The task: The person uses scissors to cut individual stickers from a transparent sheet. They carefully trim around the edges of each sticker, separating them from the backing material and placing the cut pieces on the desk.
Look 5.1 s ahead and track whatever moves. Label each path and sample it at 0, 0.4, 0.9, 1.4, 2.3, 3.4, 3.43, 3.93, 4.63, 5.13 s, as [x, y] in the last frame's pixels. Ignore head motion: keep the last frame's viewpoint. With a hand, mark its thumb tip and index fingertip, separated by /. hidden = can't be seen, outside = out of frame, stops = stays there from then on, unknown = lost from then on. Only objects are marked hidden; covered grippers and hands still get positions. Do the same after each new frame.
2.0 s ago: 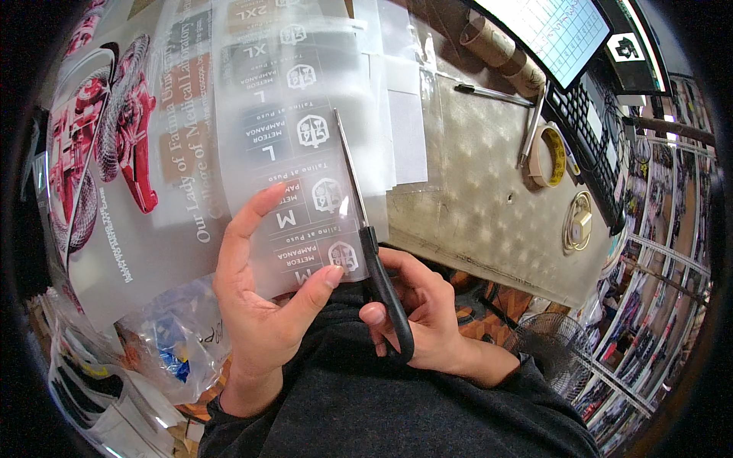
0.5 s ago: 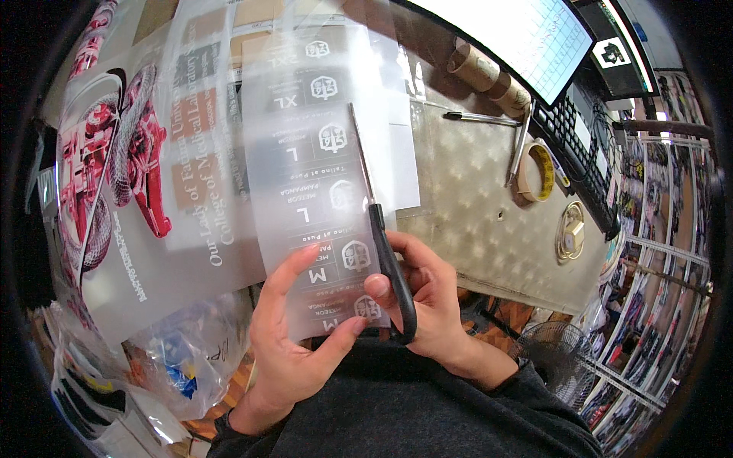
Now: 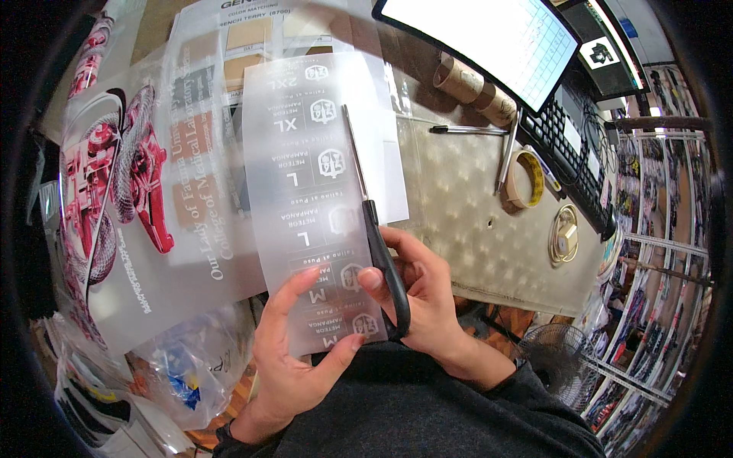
black-handled scissors: [369, 208] [371, 198] [379, 184] [379, 167] [362, 113] [389, 184] [386, 181] [413, 301] [370, 303] [369, 305]
transparent strip of size stickers: [315, 197] [320, 205] [326, 215] [328, 215] [258, 197] [285, 180] [283, 189] [284, 165] [284, 178] [284, 178]
left hand: [356, 338]/[311, 273] [360, 346]/[315, 282] [364, 354]/[323, 292] [366, 357]/[325, 298] [297, 329]/[229, 271] [306, 331]/[281, 282] [299, 336]/[270, 278] [311, 271]/[285, 234] [331, 283]/[294, 243] [332, 284]/[293, 242]
right hand: [358, 271]/[359, 230] [357, 260]/[360, 221] [362, 242]/[364, 208] [364, 224]/[367, 193] [341, 157]/[344, 135] [361, 259]/[371, 208] [361, 257]/[371, 206] [412, 366]/[400, 309] [369, 369]/[361, 312] [369, 370]/[361, 311]

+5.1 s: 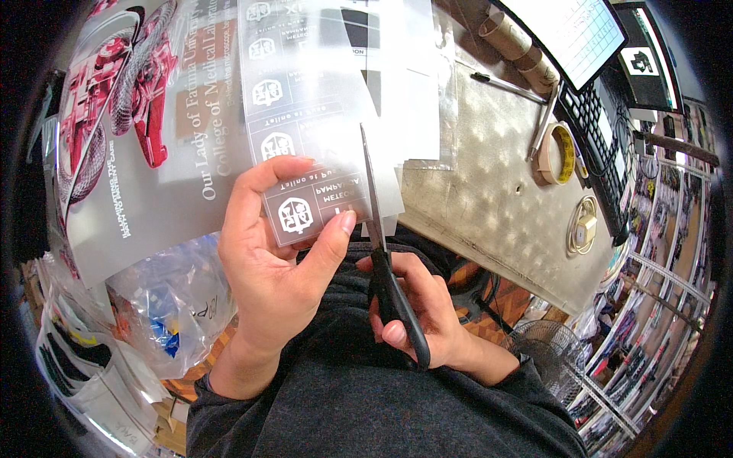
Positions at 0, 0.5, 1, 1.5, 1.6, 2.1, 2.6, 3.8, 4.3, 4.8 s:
black-handled scissors: [379, 254] [380, 260] [380, 262] [373, 243] [370, 241] [379, 229] [382, 214] [388, 233] [392, 205] [389, 200]
transparent strip of size stickers: [306, 86] [305, 84] [305, 83] [305, 83] [303, 83] [312, 90] [321, 100] [322, 128] [329, 165] [325, 179]
left hand: [343, 218]/[303, 161] [342, 218]/[305, 165] [341, 218]/[302, 164] [342, 224]/[303, 169] [340, 225]/[302, 170] [350, 236]/[314, 184] [357, 253]/[325, 199] [232, 129]/[245, 42] [331, 172]/[303, 78] [332, 186]/[299, 93]
right hand: [368, 331]/[368, 261] [365, 335]/[370, 268] [360, 334]/[369, 269] [357, 317]/[362, 257] [358, 313]/[363, 256] [360, 303]/[367, 246] [360, 283]/[370, 235] [374, 319]/[375, 247] [391, 298]/[367, 224] [371, 296]/[367, 217]

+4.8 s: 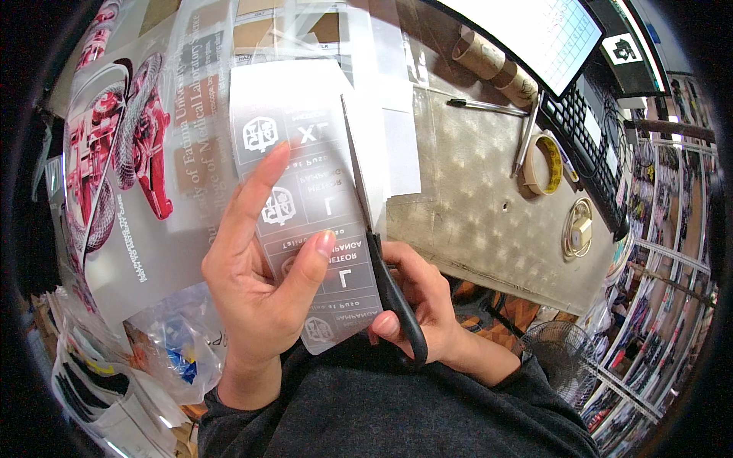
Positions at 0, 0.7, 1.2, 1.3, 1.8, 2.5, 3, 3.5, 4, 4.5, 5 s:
black-handled scissors: [373, 238] [369, 238] [369, 228] [369, 225] [367, 221] [360, 185] [351, 114] [441, 7] [416, 49] [438, 118] [377, 177]
transparent strip of size stickers: [312, 229] [311, 231] [315, 239] [315, 239] [316, 241] [310, 210] [292, 185] [219, 170] [226, 109] [187, 91] [203, 89]
left hand: [319, 234]/[280, 152] [316, 234]/[279, 156] [324, 252]/[288, 174] [324, 251]/[287, 172] [322, 254]/[290, 178] [322, 243]/[290, 163] [302, 219]/[284, 130] [208, 201]/[223, 58] [328, 381]/[326, 284] [281, 125]/[249, 51] [329, 114]/[239, 47]
right hand: [361, 326]/[356, 253] [353, 325]/[353, 256] [353, 312]/[355, 245] [355, 313]/[354, 244] [352, 303]/[355, 242] [346, 264]/[350, 210] [330, 185]/[337, 149] [388, 49]/[402, 32] [344, 86]/[371, 62] [399, 196]/[403, 134] [360, 285]/[358, 190]

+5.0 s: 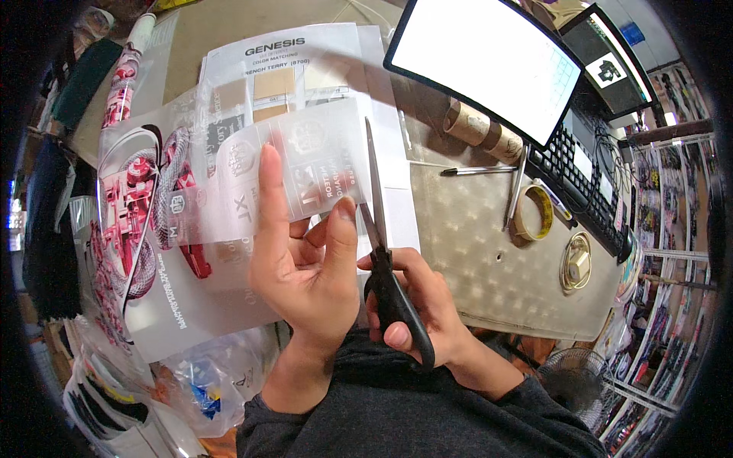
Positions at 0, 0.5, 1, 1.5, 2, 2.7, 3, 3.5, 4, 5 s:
black-handled scissors: [380, 252] [376, 248] [376, 249] [374, 248] [373, 238] [454, 187] [423, 262] [378, 327] [350, 324] [346, 321]
transparent strip of size stickers: [240, 189] [236, 193] [233, 192] [229, 195] [242, 204] [272, 238] [237, 200] [238, 208] stops
left hand: [340, 209]/[264, 152] [343, 214]/[264, 154] [344, 216]/[261, 157] [339, 214]/[258, 157] [350, 229]/[275, 170] [366, 280]/[334, 224] [303, 273]/[258, 237] [296, 284]/[272, 254] [308, 289]/[280, 256] [310, 292]/[279, 257]
right hand: [369, 335]/[366, 261] [364, 334]/[362, 256] [359, 337]/[364, 258] [354, 333]/[365, 256] [352, 318]/[366, 253] [392, 254]/[421, 199] [402, 330]/[411, 272] [394, 380]/[373, 332] [358, 388]/[353, 330] [351, 385]/[350, 324]

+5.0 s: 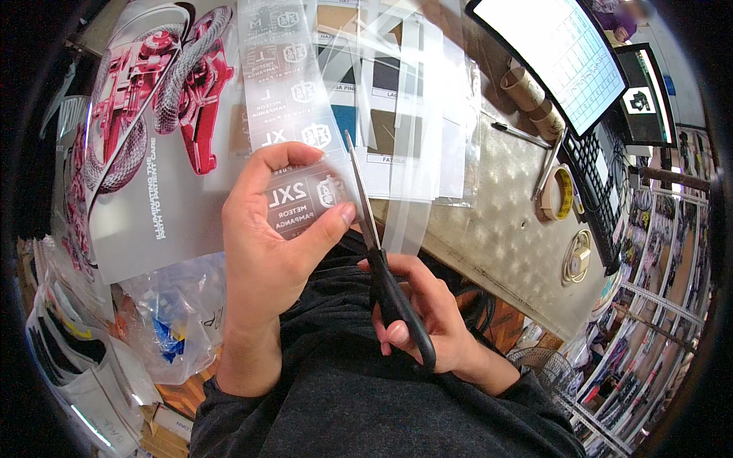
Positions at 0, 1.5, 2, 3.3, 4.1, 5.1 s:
black-handled scissors: [376, 254] [381, 242] [384, 227] [390, 199] [410, 179] [558, 133]
transparent strip of size stickers: [284, 92] [296, 91] [310, 93] [327, 104] [335, 114] [363, 113]
left hand: [347, 207]/[317, 157] [362, 223]/[330, 167] [364, 229]/[336, 176] [381, 256]/[355, 200] [380, 268]/[358, 213] [407, 162]/[397, 101]
right hand: [380, 332]/[370, 262] [368, 316]/[375, 256] [372, 299]/[378, 245] [377, 265]/[383, 220] [400, 235]/[402, 198] [519, 201]/[528, 150]

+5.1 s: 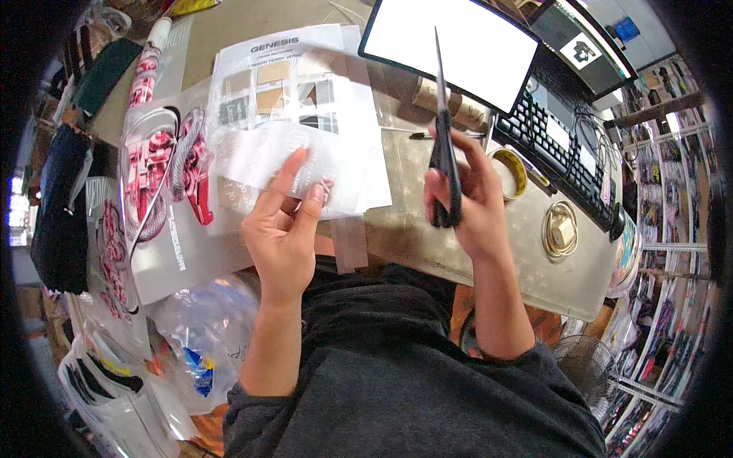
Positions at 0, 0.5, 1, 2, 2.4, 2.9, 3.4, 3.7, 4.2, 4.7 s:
black-handled scissors: [443, 121] [386, 233] [409, 238] [415, 246] [418, 241] [429, 238] [406, 286] [406, 281] [445, 293] [445, 268]
transparent strip of size stickers: [281, 166] [289, 141] [353, 169] [367, 177] [350, 183] [356, 174] [367, 163] [344, 151] [427, 208] [429, 211]
left hand: [318, 189]/[302, 151] [314, 163]/[293, 125] [384, 198]/[374, 159] [401, 208]/[389, 171] [403, 218]/[392, 178] [356, 202]/[337, 172] [375, 192]/[351, 163] [335, 185]/[300, 149] [436, 232]/[420, 198] [437, 236]/[417, 201]
right hand: [419, 191]/[428, 147] [394, 284]/[375, 241] [398, 293]/[399, 243] [397, 296]/[409, 254] [402, 287]/[411, 251] [415, 279]/[418, 250] [408, 332]/[395, 292] [407, 327]/[399, 283] [444, 335]/[432, 298] [448, 307]/[430, 275]

